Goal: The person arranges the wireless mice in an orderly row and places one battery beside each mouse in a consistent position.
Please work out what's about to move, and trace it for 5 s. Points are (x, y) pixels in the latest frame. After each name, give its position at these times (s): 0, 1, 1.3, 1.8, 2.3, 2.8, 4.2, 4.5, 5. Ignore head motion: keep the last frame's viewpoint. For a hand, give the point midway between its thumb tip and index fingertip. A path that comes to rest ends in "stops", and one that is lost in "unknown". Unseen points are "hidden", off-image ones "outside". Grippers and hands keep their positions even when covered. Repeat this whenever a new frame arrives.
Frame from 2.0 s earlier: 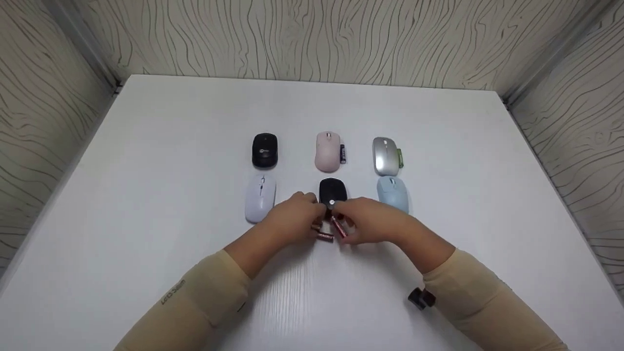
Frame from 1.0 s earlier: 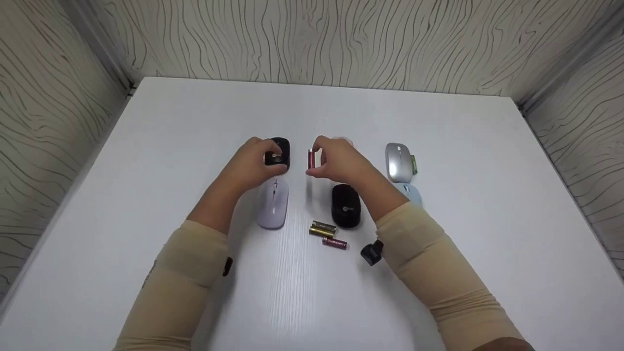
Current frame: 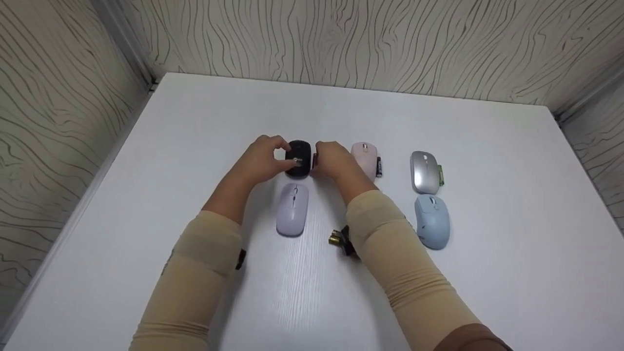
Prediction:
left hand: (300, 165) (305, 167) (309, 171) (314, 187) (322, 201) (327, 210) (328, 219) stops
right hand: (320, 172) (330, 167) (338, 170) (351, 189) (366, 215) (360, 242) (359, 278) stops

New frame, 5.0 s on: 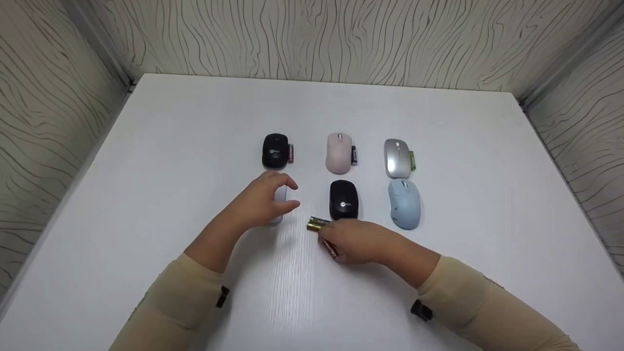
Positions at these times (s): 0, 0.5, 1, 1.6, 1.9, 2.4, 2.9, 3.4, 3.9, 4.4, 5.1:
red AA battery: (330, 248) (328, 234) (310, 202) (294, 195) (291, 196) (288, 198) stops
left hand: (305, 206) (303, 204) (293, 195) (277, 186) stops
right hand: (339, 256) (339, 246) (315, 214) (301, 207) (299, 208) (295, 209) (305, 209) (321, 229) (323, 235) (323, 237) (318, 237)

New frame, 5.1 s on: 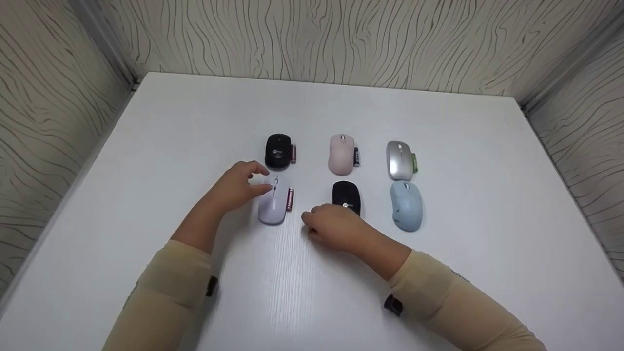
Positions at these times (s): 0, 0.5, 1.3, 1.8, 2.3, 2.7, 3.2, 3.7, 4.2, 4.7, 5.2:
gold AA battery: (316, 229) (314, 230) (320, 237) (321, 237) (337, 216) (359, 197) (369, 196) stops
left hand: (277, 190) (277, 190) (278, 190) (281, 191) (297, 186) (325, 186) (344, 195) (343, 197) (341, 199) (337, 198) (331, 198)
right hand: (319, 237) (321, 243) (331, 248) (331, 245) (345, 228) (363, 209) (373, 209) (368, 213) (368, 214) (362, 215) (342, 233)

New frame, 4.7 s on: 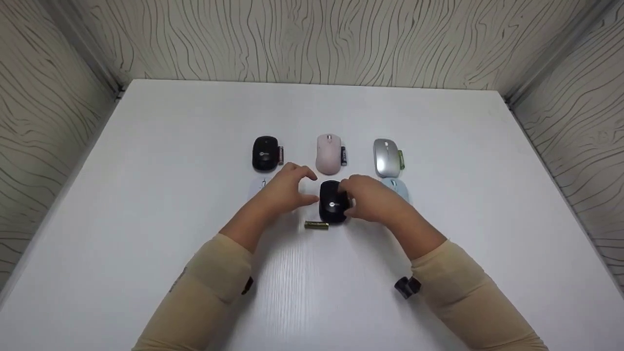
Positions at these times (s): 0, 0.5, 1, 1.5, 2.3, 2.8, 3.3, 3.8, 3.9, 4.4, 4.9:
gold AA battery: (317, 225) (317, 225) (312, 228) (313, 229) (311, 232) (314, 238) (322, 223) (364, 195) (373, 190) (407, 182) (411, 198)
left hand: (324, 198) (318, 198) (318, 199) (315, 199) (312, 199) (313, 200) (318, 198) (343, 189) (349, 187) (376, 186) (376, 193)
right hand: (350, 213) (331, 232) (323, 237) (323, 239) (323, 240) (323, 243) (334, 232) (371, 207) (380, 202) (414, 195) (418, 210)

